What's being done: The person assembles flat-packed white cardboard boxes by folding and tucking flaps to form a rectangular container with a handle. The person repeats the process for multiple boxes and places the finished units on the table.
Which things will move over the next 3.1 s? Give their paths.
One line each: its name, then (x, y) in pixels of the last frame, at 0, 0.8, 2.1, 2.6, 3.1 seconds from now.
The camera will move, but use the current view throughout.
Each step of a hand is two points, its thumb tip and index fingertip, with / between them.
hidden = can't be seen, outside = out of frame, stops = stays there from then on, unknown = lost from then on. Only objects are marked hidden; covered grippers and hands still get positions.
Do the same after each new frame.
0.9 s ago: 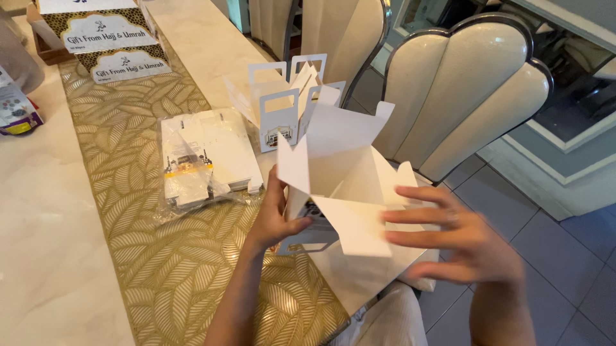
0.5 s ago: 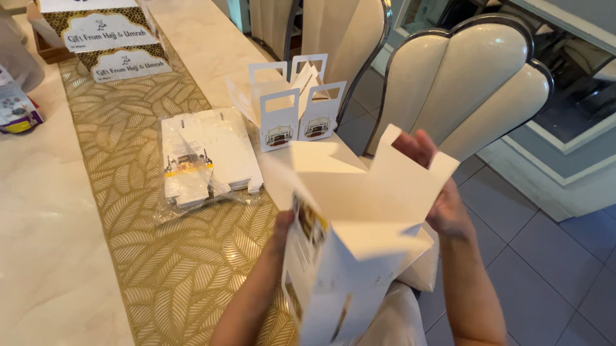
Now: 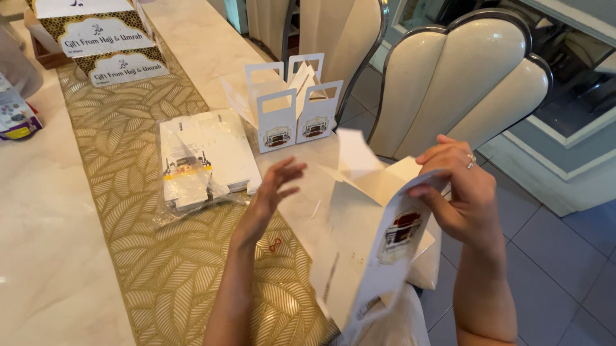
white cardboard gift box: (373, 235) (346, 200) (356, 203) (359, 197) (354, 196)
left hand: (270, 177)/(292, 161) (342, 247)/(314, 182) (334, 256)/(310, 184) (348, 253)/(330, 196) (347, 250)/(337, 193)
right hand: (407, 188)/(420, 182) (354, 203)/(361, 191) (357, 258)/(341, 195) (358, 245)/(352, 192) (352, 249)/(356, 190)

